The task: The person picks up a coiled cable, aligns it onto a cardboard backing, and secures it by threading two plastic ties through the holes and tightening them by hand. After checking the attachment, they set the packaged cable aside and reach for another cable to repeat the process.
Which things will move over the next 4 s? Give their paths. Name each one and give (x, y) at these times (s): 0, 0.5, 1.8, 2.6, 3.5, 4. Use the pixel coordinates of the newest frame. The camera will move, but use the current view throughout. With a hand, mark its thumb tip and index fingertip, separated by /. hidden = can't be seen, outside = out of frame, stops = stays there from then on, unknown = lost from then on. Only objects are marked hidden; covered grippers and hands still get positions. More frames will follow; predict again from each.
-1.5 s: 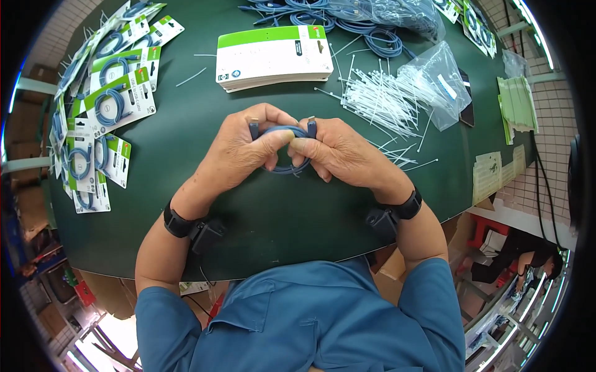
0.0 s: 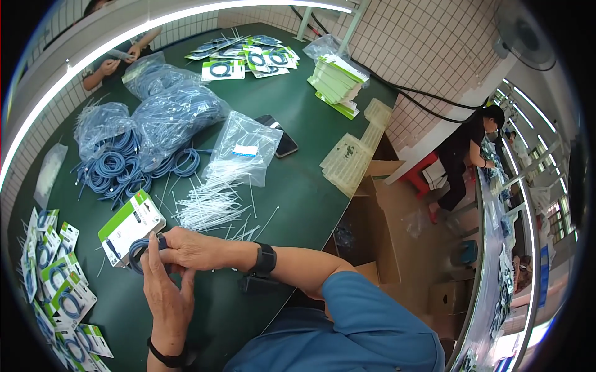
coiled blue USB cable: (146, 255) (149, 264) (168, 279) (153, 237) (154, 227) (147, 224)
green and white backing card: (130, 226) (130, 226) (130, 226) (130, 226) (135, 220) (158, 272)
left hand: (186, 271)/(152, 237) (171, 276)/(162, 258) (181, 306)/(185, 294) (142, 265)/(134, 254) (138, 237)/(126, 210) (157, 282)/(154, 281)
right hand: (151, 257)/(161, 268) (158, 258)/(158, 258) (197, 300)/(181, 284) (174, 265)/(163, 252) (171, 249)/(160, 239) (165, 251)/(154, 238)

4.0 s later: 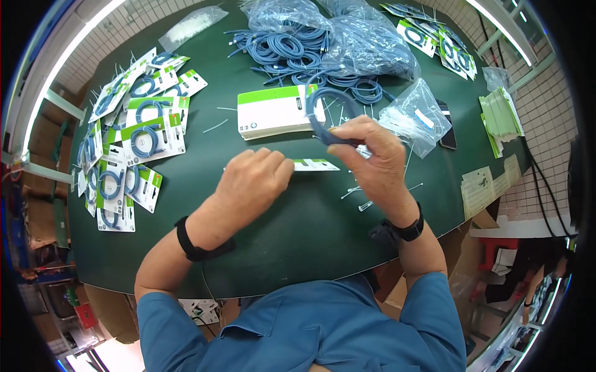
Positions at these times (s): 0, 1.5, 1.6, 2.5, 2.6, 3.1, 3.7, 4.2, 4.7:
coiled blue USB cable: (333, 115) (290, 157) (289, 158) (284, 167) (284, 166) (280, 171) (272, 159) (261, 153) (261, 155)
green and white backing card: (296, 165) (289, 164) (288, 164) (285, 178) (285, 177) (284, 178) (278, 165) stops
small bunch of white zip ties: (359, 196) (359, 196) (359, 196) (359, 196) (359, 196) (359, 196) (359, 196) (355, 170) (358, 155)
left hand: (283, 173)/(281, 170) (289, 189)/(295, 176) (288, 188)/(294, 176) (279, 162)/(282, 162) (279, 162)/(282, 161) (275, 170)/(276, 165) (266, 159)/(265, 152) (258, 153)/(259, 147) (258, 154)/(257, 148)
right hand: (329, 151)/(333, 131) (300, 188)/(294, 174) (300, 188)/(294, 174) (292, 195)/(284, 179) (291, 194)/(284, 178) (287, 197)/(284, 184) (355, 180)/(352, 161) (372, 182)/(372, 167) (365, 163)/(370, 161)

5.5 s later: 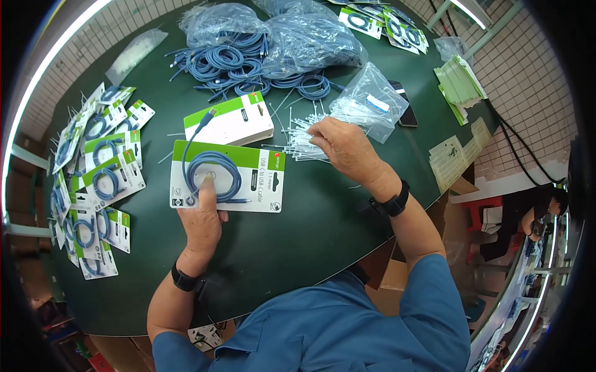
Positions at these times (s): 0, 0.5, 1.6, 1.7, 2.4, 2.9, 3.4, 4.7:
coiled blue USB cable: (212, 176) (241, 215) hidden hidden hidden (345, 279) (222, 158) (234, 141)
green and white backing card: (228, 176) (237, 199) (286, 260) (286, 260) (287, 263) (289, 260) (233, 152) (231, 137)
white zip tie: (313, 136) (288, 125) (300, 209) (300, 209) (288, 228) (281, 218) (235, 198) (242, 191)
left hand: (209, 176)/(206, 169) (226, 208)/(221, 188) (273, 261)/(285, 245) (274, 261)/(285, 244) (276, 262)/(286, 246) (277, 252)/(285, 237) (219, 156)/(213, 147) (225, 140)/(220, 138)
right hand: (312, 139)/(317, 138) (288, 133)/(286, 126) (283, 218)/(280, 211) (282, 219)/(280, 211) (283, 235)/(285, 226) (282, 227)/(278, 218) (273, 180)/(276, 168) (252, 192)/(247, 189)

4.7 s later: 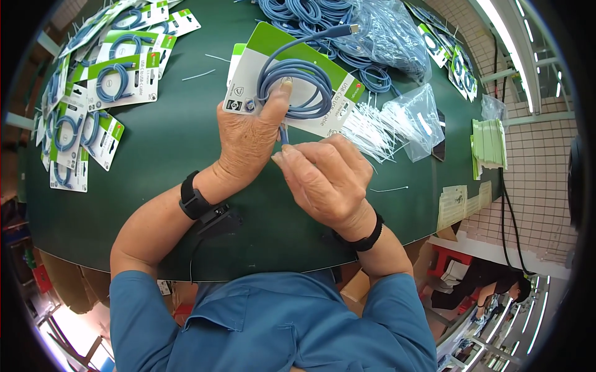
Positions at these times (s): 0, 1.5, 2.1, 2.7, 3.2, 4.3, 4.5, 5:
coiled blue USB cable: (295, 89) (299, 100) (307, 103) (311, 105) (314, 100) (308, 94) (304, 91) (303, 89)
green and white backing card: (294, 84) (303, 95) (304, 98) (308, 101) (311, 94) (310, 90) stops
white zip tie: (282, 147) (289, 144) (302, 145) (304, 135) (299, 149) (289, 161) (286, 163) (279, 164)
left hand: (288, 83)/(280, 79) (295, 98)/(286, 82) (299, 105)/(292, 90) (302, 110)/(300, 102) (301, 102)/(299, 92) (295, 91)/(288, 70) (291, 91)/(286, 72) (293, 87)/(287, 70)
right hand: (290, 153)/(294, 148) (293, 151)/(301, 149) (296, 141)/(303, 135) (297, 134)/(304, 130) (298, 142)/(304, 138) (287, 158)/(295, 151) (282, 162)/(291, 156) (272, 178)/(282, 171)

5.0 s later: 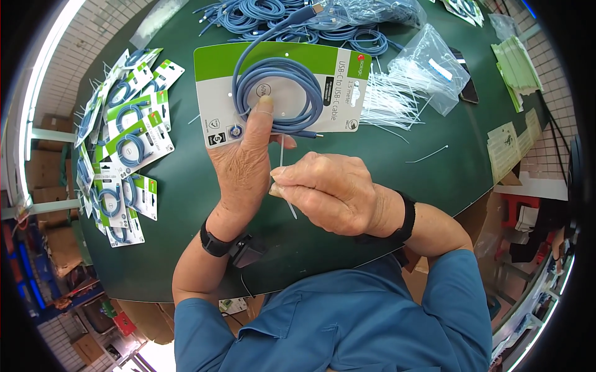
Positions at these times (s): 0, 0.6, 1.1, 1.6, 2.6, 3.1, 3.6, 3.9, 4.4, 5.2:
coiled blue USB cable: (278, 95) (289, 99) (303, 101) (301, 101) (300, 103) (301, 102) (303, 103) (304, 105) (307, 108) (290, 105)
green and white backing card: (281, 91) (290, 95) (300, 97) (294, 97) (289, 94) (290, 94) (292, 95) (293, 96) (296, 100) (287, 97)
white zip tie: (282, 177) (306, 162) (315, 104) (306, 110) (314, 141) (313, 143) (313, 144) (313, 146) (305, 151) (292, 138)
left hand: (265, 99)/(257, 84) (273, 103)/(265, 93) (294, 110)/(293, 104) (293, 109)/(291, 106) (291, 109)/(287, 104) (294, 110)/(290, 105) (295, 111)/(291, 105) (297, 111)/(294, 105) (300, 116)/(299, 110) (284, 109)/(279, 104)
right hand: (283, 191)/(284, 184) (293, 152)/(297, 148) (310, 120)/(309, 112) (319, 127)/(297, 120) (323, 149)/(313, 147) (320, 146)/(312, 142) (318, 143)/(313, 140) (319, 137)/(314, 133) (319, 139)/(309, 137) (374, 78)/(377, 69)

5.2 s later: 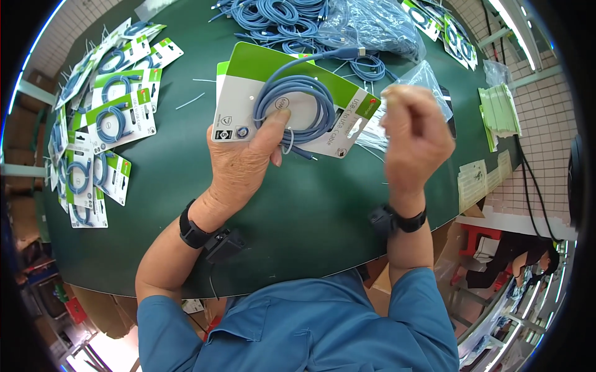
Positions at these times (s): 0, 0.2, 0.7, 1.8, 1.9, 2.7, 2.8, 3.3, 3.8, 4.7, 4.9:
coiled blue USB cable: (294, 110) (306, 119) (314, 136) (332, 144) (332, 144) (327, 136) (324, 134) (317, 159) (293, 109) (315, 122) (313, 119)
green and white backing card: (293, 101) (309, 111) (319, 130) (322, 130) (322, 130) (326, 127) (324, 127) (309, 139) (295, 101) (298, 123) (296, 119)
white zip tie: (290, 141) (299, 154) (301, 167) (318, 171) (319, 171) (323, 147) (324, 144) (326, 129) hidden hidden hidden
left hand: (289, 112)/(283, 106) (296, 121)/(287, 104) (306, 138)/(293, 115) (322, 146)/(317, 133) (323, 146)/(317, 134) (323, 142)/(320, 110) (322, 141)/(317, 107) (309, 156)/(314, 129) (289, 120)/(288, 98) (304, 138)/(302, 128) (301, 134)/(299, 120)
right hand: (378, 101)/(384, 93) (376, 107)/(367, 88) (351, 170)/(332, 140) (351, 121)/(317, 114) (352, 120)/(316, 114) (325, 138)/(314, 117) (319, 137)/(312, 117) (329, 122)/(330, 125) (377, 87)/(378, 91) (317, 114)/(327, 113) (311, 116)/(323, 111)

